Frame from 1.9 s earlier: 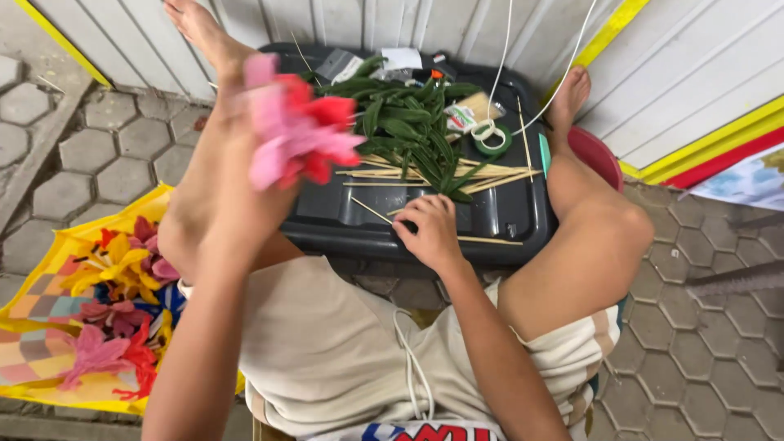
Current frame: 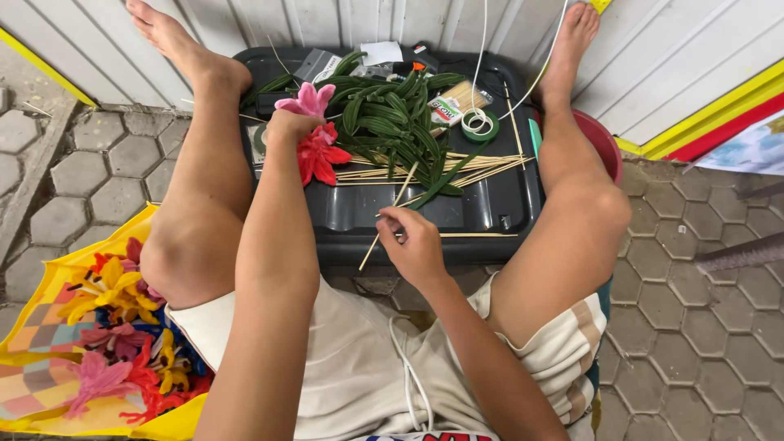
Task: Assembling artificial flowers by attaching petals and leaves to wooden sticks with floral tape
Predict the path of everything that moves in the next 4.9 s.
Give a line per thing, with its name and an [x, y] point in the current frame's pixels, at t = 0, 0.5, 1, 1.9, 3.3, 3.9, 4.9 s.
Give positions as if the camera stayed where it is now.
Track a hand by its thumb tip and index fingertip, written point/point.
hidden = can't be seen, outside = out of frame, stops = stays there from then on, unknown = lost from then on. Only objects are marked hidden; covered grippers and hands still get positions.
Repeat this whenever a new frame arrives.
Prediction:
pink artificial lily: [307, 102] [324, 85] [327, 70] [361, 150] [375, 163] [394, 176] [358, 173]
wooden stick: [388, 217] [395, 198] [398, 199] [397, 229] [403, 235] hidden hidden
left hand: outside/[139, 23] [271, 71]/[266, 77] [316, 104]/[314, 100] [369, 173]/[387, 164] [386, 185]/[401, 211] [408, 202]/[425, 233] [389, 187]/[401, 201]
right hand: [382, 224]/[380, 215] [400, 221]/[394, 212] [402, 219]/[402, 202] [410, 248]/[401, 235] [412, 248]/[405, 240] [425, 250]/[419, 244] [448, 276]/[434, 259]

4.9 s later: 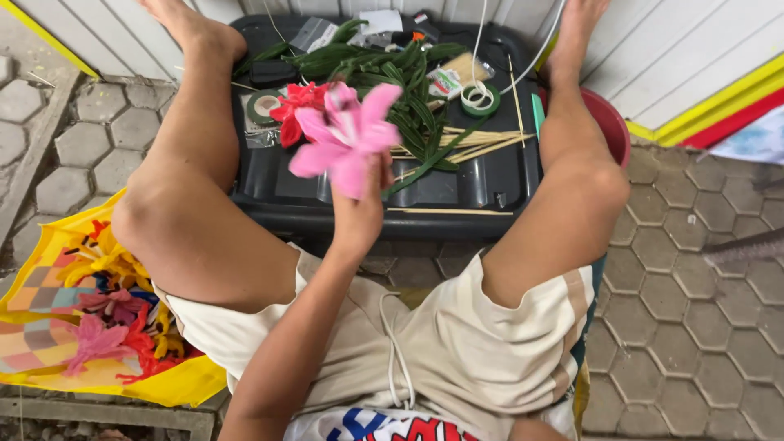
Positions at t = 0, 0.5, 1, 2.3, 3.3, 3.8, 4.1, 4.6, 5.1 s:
pink artificial lily: [348, 138] [393, 140] [396, 149] [380, 127] [364, 124] [403, 140] [413, 149] stops
wooden stick: hidden hidden hidden [354, 171] hidden hidden hidden hidden [341, 240]
left hand: [378, 153]/[391, 169] [388, 163]/[398, 169] [392, 181]/[400, 178] [363, 155]/[370, 156] [354, 160]/[355, 154] [400, 177]/[409, 168] [406, 182]/[417, 174] [394, 173]/[408, 176] [386, 171]/[393, 172]
right hand: [428, 239]/[415, 220] [465, 204]/[459, 177] [488, 206]/[487, 172] [413, 177]/[420, 181] [401, 184]/[405, 179] [426, 174]/[422, 170] [415, 181]/[433, 165] [417, 185]/[430, 164] [405, 179]/[410, 175]

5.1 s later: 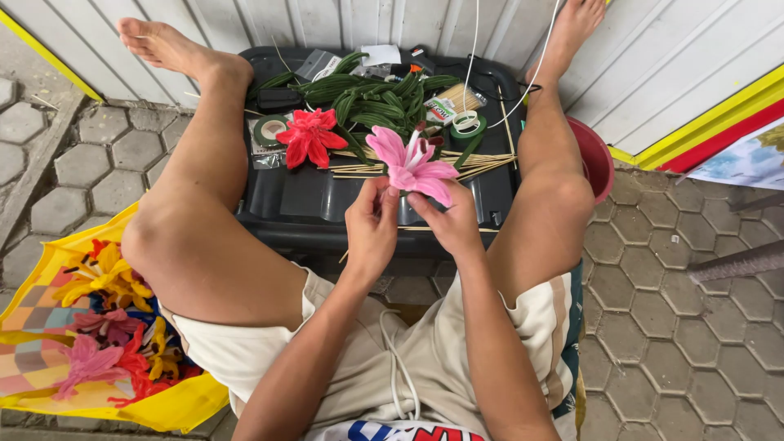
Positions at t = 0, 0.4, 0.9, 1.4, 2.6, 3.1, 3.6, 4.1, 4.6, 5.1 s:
pink artificial lily: [412, 167] [429, 176] [443, 181] [449, 179] [449, 176] [454, 172] [449, 171] [471, 164] [451, 171] [436, 186]
wooden stick: [347, 254] [378, 271] [370, 264] [361, 257] hidden hidden hidden [404, 236] [403, 236] [395, 241]
green artificial leaf: hidden hidden hidden hidden hidden hidden hidden hidden [375, 124] [379, 155]
left hand: [390, 188]/[396, 189] [415, 198]/[414, 214] [422, 204]/[416, 206] [419, 197]/[427, 210] [421, 204]/[428, 219] [433, 215]/[427, 220] [419, 205]/[423, 221] [386, 128]/[391, 130] [382, 148]/[372, 138] [383, 194]/[383, 182]
right hand: [408, 196]/[413, 192] [419, 197]/[421, 199] [431, 199]/[440, 206] [433, 195]/[435, 198] [429, 200]/[427, 199] [436, 195]/[433, 198] [427, 202]/[428, 202] [453, 190]/[447, 189] [434, 197]/[431, 198] [415, 208]/[417, 209]

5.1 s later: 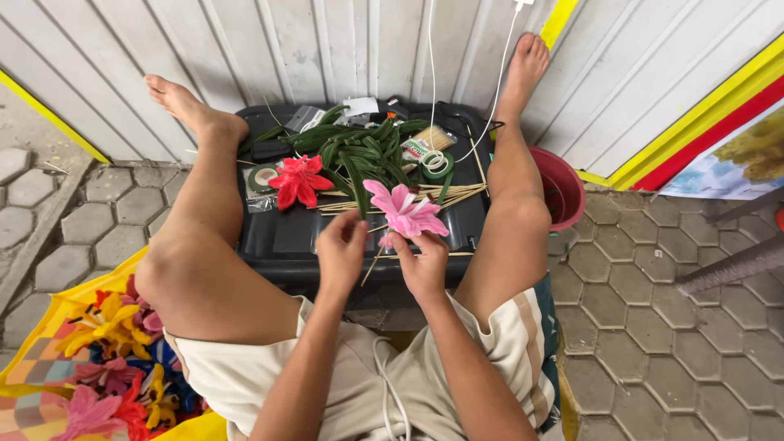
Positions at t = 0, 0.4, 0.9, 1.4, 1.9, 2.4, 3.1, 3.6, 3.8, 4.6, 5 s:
pink artificial lily: [405, 212] [411, 209] [407, 217] [417, 216] [425, 211] [426, 214] [415, 208] [413, 206] [418, 206] [403, 200] [411, 207]
wooden stick: [372, 263] hidden hidden hidden hidden [360, 259] hidden hidden hidden [347, 277] [346, 279]
green artificial leaf: [356, 190] [377, 203] [377, 202] [391, 189] [402, 187] [405, 186] [424, 189] [455, 203] [460, 215] [432, 216] [398, 213]
left hand: [362, 224]/[362, 213] [380, 228]/[378, 218] [380, 229]/[379, 221] [388, 232]/[387, 218] [400, 238]/[400, 221] [403, 240]/[401, 221] [401, 236]/[407, 231] [397, 232]/[404, 230] [399, 233]/[402, 228] [386, 228]/[387, 234] [389, 233]/[399, 251]
right hand: [388, 233]/[390, 233] [391, 232]/[396, 233] [384, 235]/[392, 239] [394, 237]/[397, 239] [404, 233]/[403, 235] [404, 232]/[404, 234] [408, 230]/[416, 222] [399, 230]/[409, 222] [401, 230]/[409, 225] [395, 229]/[395, 226] [396, 232]/[397, 229]

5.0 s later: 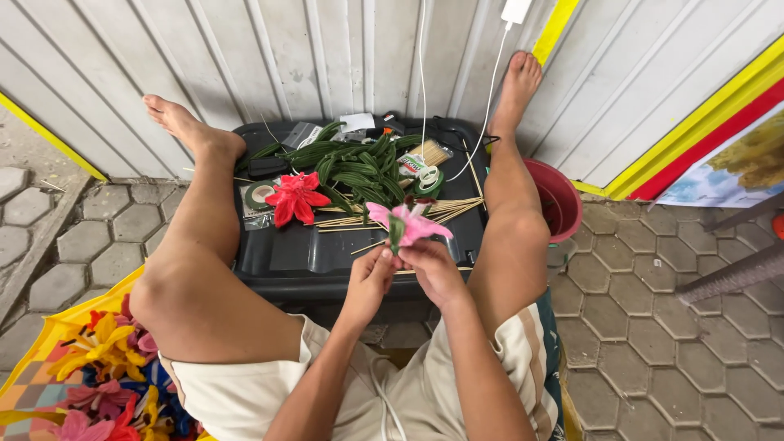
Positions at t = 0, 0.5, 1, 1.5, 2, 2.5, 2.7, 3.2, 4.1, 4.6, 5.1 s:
pink artificial lily: [409, 224] [422, 226] [403, 215] [406, 218] [413, 220] [386, 233] [377, 241] [451, 211] [414, 222] [406, 234] [398, 241]
wooden stick: [345, 297] [343, 299] [342, 302] [365, 321] [390, 295] [386, 290] [378, 297] [404, 273] hidden hidden [374, 299]
green artificial leaf: [396, 230] [415, 218] [436, 206] [458, 222] [408, 228] [328, 224] [323, 222] [429, 190] [388, 218] [378, 228] [417, 211]
left hand: [388, 250]/[398, 268] [398, 255]/[404, 245] [384, 245]/[385, 242] [391, 250]/[399, 262] [363, 239]/[365, 228] [331, 228]/[337, 224] [327, 224]/[333, 230] [346, 221]/[349, 216] [370, 244]/[379, 244] [382, 244]/[393, 247] [376, 246]/[384, 250]
right hand: [395, 250]/[395, 246] [400, 247]/[410, 238] [396, 242]/[398, 237] [401, 243]/[403, 249] [410, 244]/[407, 248] [389, 255]/[385, 249] [377, 260]/[378, 262] [440, 232]/[438, 230] [402, 244]/[405, 244] [395, 255]/[394, 250] [386, 266]/[387, 254]

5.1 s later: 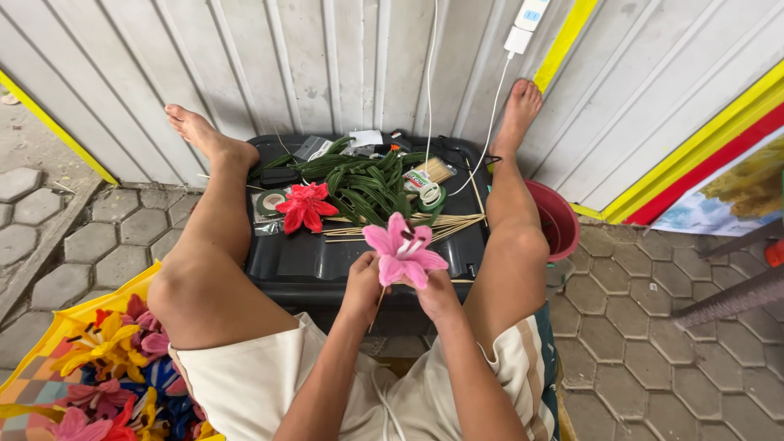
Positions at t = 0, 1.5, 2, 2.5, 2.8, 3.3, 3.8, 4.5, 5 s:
pink artificial lily: [403, 251] [409, 237] [422, 234] [417, 242] [412, 242] [425, 240] [418, 238] [422, 231] [428, 236]
wooden stick: [379, 306] [402, 295] [399, 297] [355, 301] [351, 310] [352, 304] [346, 306] [349, 308] [352, 310]
green artificial leaf: [423, 223] [454, 214] [468, 224] [458, 244] [452, 247] [456, 249] [448, 245] [460, 239] [462, 250]
green artificial leaf: hidden [361, 215] [366, 221] [372, 214] [369, 214] [393, 226] [394, 232] [401, 237] [405, 228]
left hand: [382, 255]/[389, 260] [374, 251]/[373, 244] [384, 255]/[379, 247] [390, 257]/[393, 244] [389, 253]/[390, 246] [399, 260]/[405, 246] [386, 258]/[392, 247] [402, 262]/[406, 248] [406, 268]/[409, 250]
right hand: [391, 274]/[393, 263] [406, 258]/[413, 268] [414, 255]/[420, 269] [396, 258]/[404, 271] [391, 259]/[401, 281] [405, 259]/[407, 261] [399, 259]/[401, 258] [407, 257]/[409, 256] [406, 259]/[409, 259]

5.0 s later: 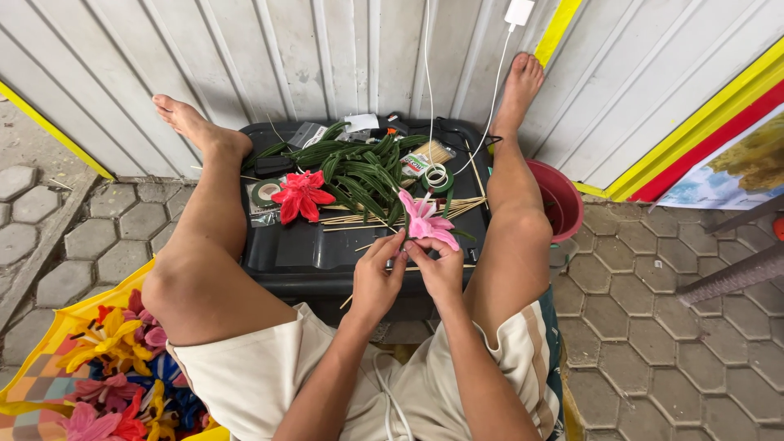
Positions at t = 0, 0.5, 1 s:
pink artificial lily: [426, 220] [410, 211] [418, 216]
green artificial leaf: [402, 213] [374, 207] [371, 208]
left hand: [404, 254]/[407, 235] [390, 241]/[393, 227] [397, 247]/[401, 235]

